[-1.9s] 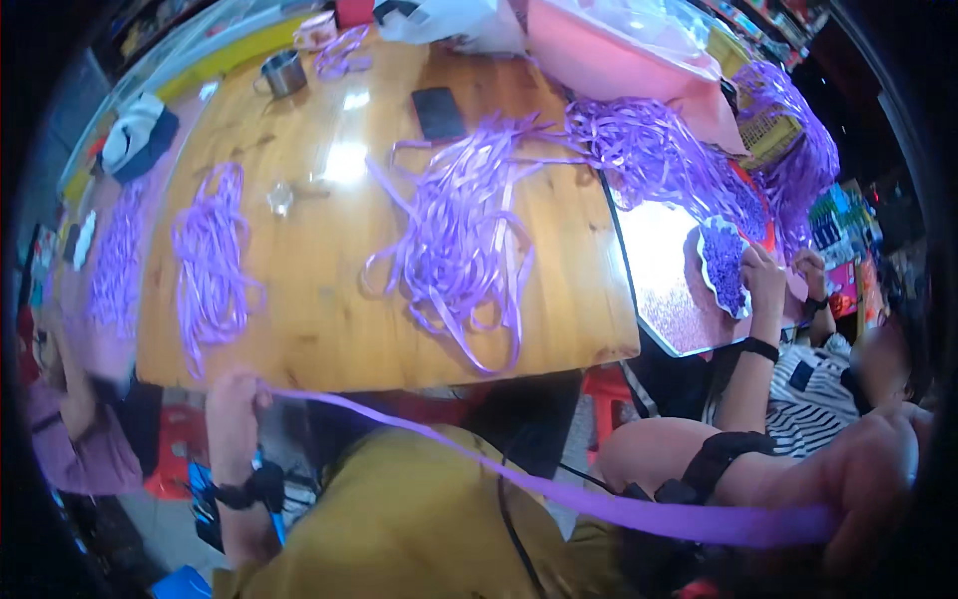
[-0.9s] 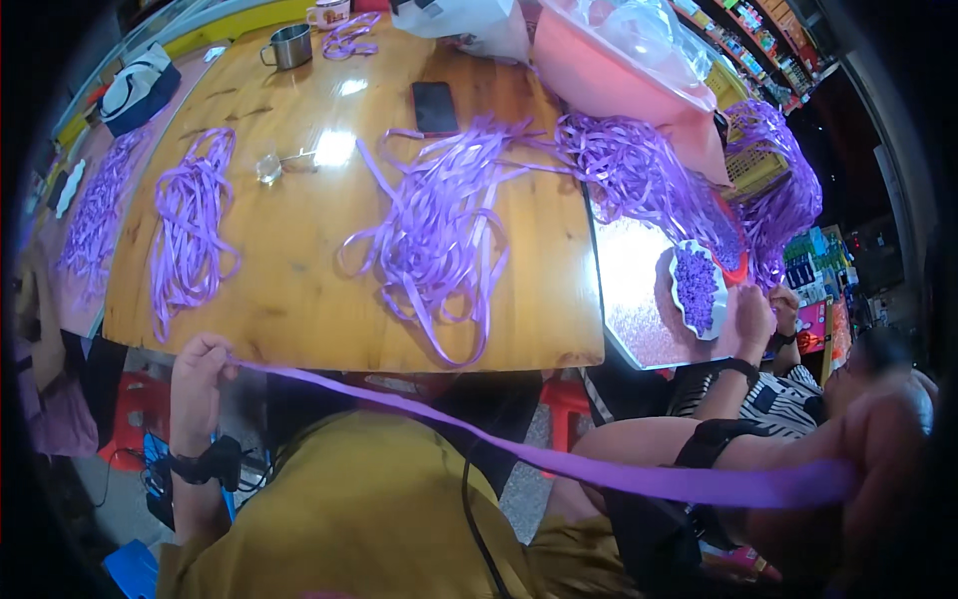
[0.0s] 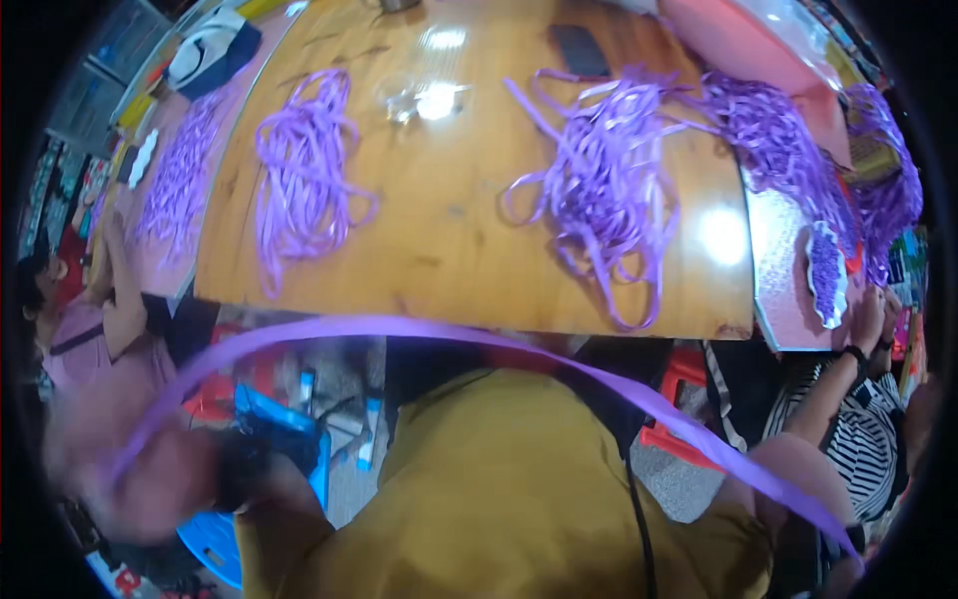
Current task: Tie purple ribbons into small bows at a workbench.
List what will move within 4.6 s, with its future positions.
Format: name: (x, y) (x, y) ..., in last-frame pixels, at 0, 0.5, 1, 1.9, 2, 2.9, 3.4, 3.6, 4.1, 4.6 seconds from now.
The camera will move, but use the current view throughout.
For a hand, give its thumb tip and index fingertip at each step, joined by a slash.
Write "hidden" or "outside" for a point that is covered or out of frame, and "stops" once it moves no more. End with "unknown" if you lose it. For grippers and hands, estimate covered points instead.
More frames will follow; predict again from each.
purple satin ribbon: (486, 338) (579, 571) (511, 467) (486, 307) (494, 298) (593, 379) (587, 358) (596, 361) (585, 368) (585, 366)
right hand: (851, 434)/(858, 387) (848, 447)/(852, 410) (871, 384)/(890, 355) (814, 330)/(814, 321) (812, 327)/(814, 311) (718, 362)/(728, 293) (638, 357)/(633, 296) (625, 352)/(593, 322) (589, 375)/(575, 355) (606, 370)/(596, 360)

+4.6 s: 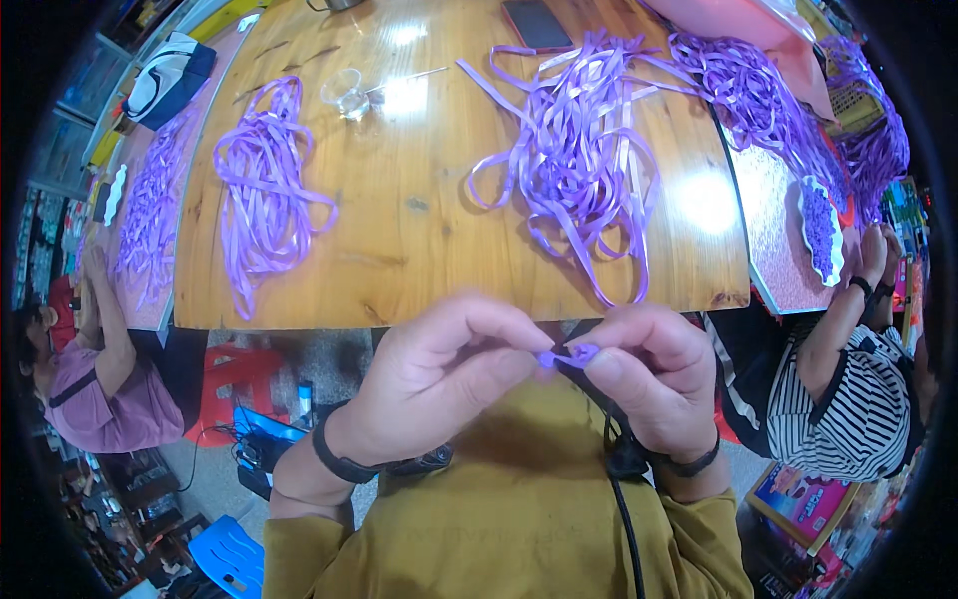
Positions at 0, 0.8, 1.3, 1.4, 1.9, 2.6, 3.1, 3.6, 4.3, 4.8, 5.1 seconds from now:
purple satin ribbon: (566, 359) (559, 370) (561, 366) (559, 358) (555, 366) (563, 384) (534, 399) (539, 397) (533, 382) (526, 391) (513, 371)
left hand: (524, 361)/(530, 336) (538, 365)/(543, 357) (537, 369)/(542, 351) (540, 360)/(546, 339) (537, 372)/(542, 354) (550, 394)/(557, 371) (523, 415)/(531, 395) (530, 411)/(550, 381) (530, 396)/(532, 373) (511, 392)/(536, 368) (525, 389)/(521, 357)
right hand: (591, 361)/(579, 350) (572, 380)/(564, 366) (561, 378)/(565, 365) (560, 372)/(567, 356) (557, 377)/(558, 362) (551, 397)/(564, 384) (549, 410)/(545, 416) (558, 403)/(548, 414) (553, 389)/(554, 417) (550, 363)/(550, 424) (559, 361)/(560, 426)

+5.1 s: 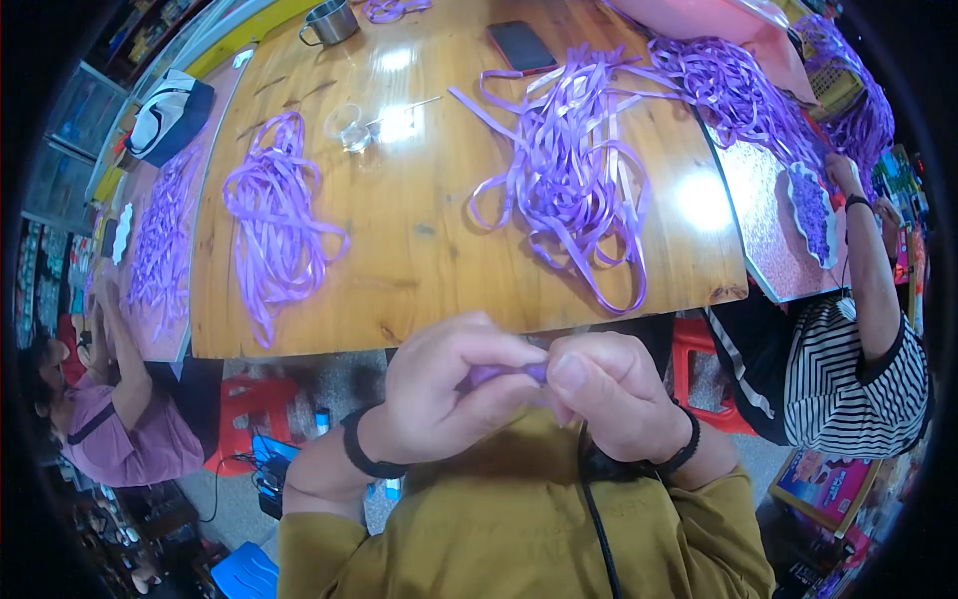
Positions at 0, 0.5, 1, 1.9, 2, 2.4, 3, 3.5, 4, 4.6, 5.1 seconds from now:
purple satin ribbon: (524, 373) (538, 388) (532, 375) (541, 369) (541, 371) (491, 320) (451, 311) (297, 203) hidden hidden hidden
purple satin ribbon: hidden hidden hidden hidden hidden hidden hidden hidden hidden (504, 268) (516, 332)
left hand: (536, 388)/(530, 361) (527, 390)/(532, 373) (521, 378)/(532, 356) (533, 381)/(530, 366) (529, 380)/(529, 364) (351, 307)/(358, 275) (242, 288)/(257, 248) (260, 163)/(255, 138) (468, 255)/(474, 219) (491, 306)/(494, 305) (427, 346)/(430, 342)
right hand: (563, 359)/(572, 421) (556, 355)/(579, 416) (554, 365)/(549, 380) (553, 342)/(541, 389) (553, 342)/(539, 389) (620, 285)/(592, 293) (680, 282)/(653, 266) (588, 317)/(572, 297) (604, 294)/(595, 283) (559, 302)/(554, 261) (635, 310)/(615, 310)

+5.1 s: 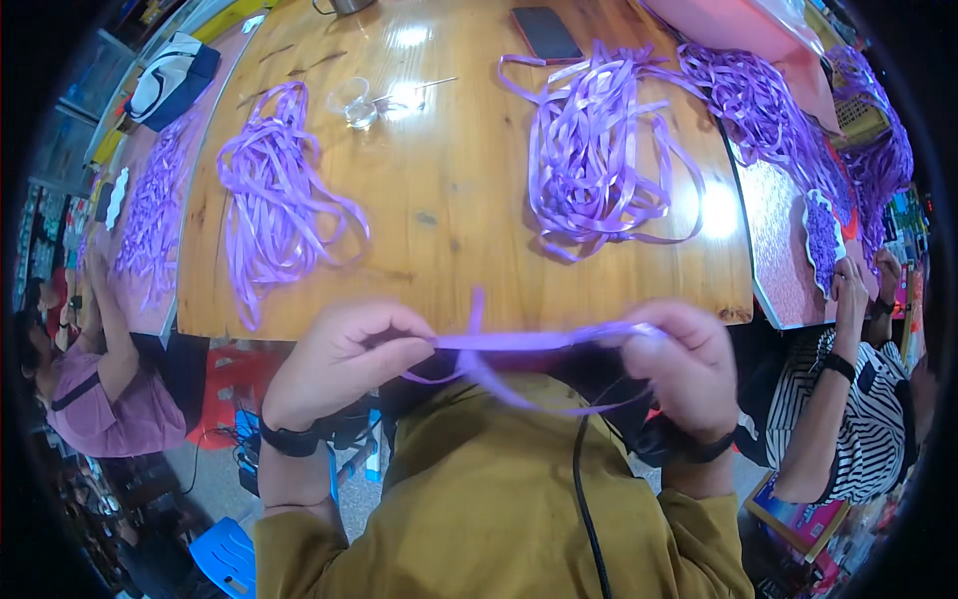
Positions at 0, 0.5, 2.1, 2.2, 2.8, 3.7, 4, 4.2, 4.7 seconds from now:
purple satin ribbon: (516, 343) (498, 279) (558, 328) (557, 332) (534, 346) (539, 336) (560, 375) (560, 385) (565, 392)
left hand: (420, 348)/(424, 343) (452, 346)/(449, 337) (535, 340)/(549, 308) (535, 339)/(542, 317) (520, 349)/(529, 330) (526, 329)/(520, 329) (543, 384)/(541, 383) (549, 404)/(549, 391) (542, 396)/(549, 389)
right hand: (645, 333)/(623, 330) (657, 288)/(664, 228) (577, 331)/(567, 325) (572, 340)/(565, 328) (549, 349)/(554, 332) (553, 351)/(554, 337) (572, 382)/(570, 362) (575, 388)/(577, 373) (577, 396)/(580, 383)

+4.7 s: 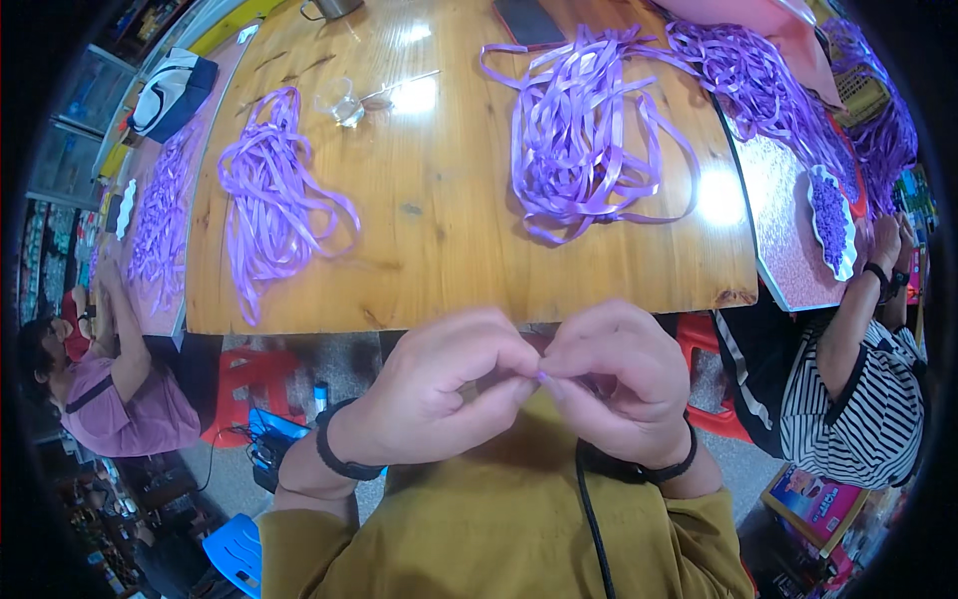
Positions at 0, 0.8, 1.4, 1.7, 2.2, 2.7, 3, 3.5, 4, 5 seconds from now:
purple satin ribbon: (540, 374) (535, 373) (554, 367) (549, 364) (538, 360) (540, 366) (536, 374) (546, 374) (578, 351) (550, 331)
left hand: (518, 379)/(524, 372) (533, 392)/(526, 373) (533, 361)/(551, 343) (531, 360)/(543, 349) (525, 357)/(523, 353) (502, 363)/(526, 333) (507, 371)/(528, 356) (545, 410)/(576, 339) (464, 381)/(473, 375) (325, 353)/(329, 349)
right hand: (555, 379)/(553, 365) (557, 383)/(560, 380) (572, 360)/(568, 350) (569, 358)/(563, 352) (550, 365)/(555, 357) (553, 374)/(559, 366) (543, 386)/(553, 379) (567, 394)/(574, 388) (795, 282)/(777, 279) (865, 272)/(856, 261)

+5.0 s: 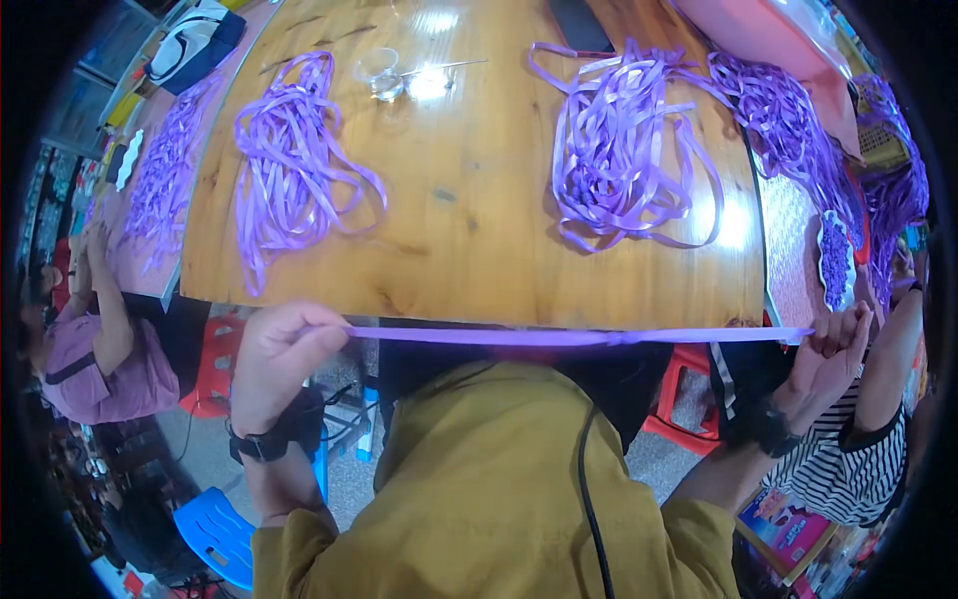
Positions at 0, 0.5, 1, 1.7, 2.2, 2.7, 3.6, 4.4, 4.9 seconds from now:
purple satin ribbon: (584, 338) (506, 348) (498, 354) (502, 359) (506, 365) (542, 323) (556, 370) stops
left hand: (339, 336)/(343, 332) (475, 366)/(472, 365) (465, 354)/(456, 357) (488, 362)/(480, 355) (486, 372)/(484, 367) (525, 335)/(533, 328) (544, 378)/(543, 363) (554, 366)/(554, 368) (548, 383)/(553, 369)
right hand: (865, 317)/(858, 307) (572, 350)/(566, 285) (533, 363)/(527, 333) (520, 369)/(518, 356) (528, 370)/(526, 358) (541, 358)/(546, 341) (564, 376)/(570, 364) (579, 389)/(573, 378) (570, 389)/(570, 375)

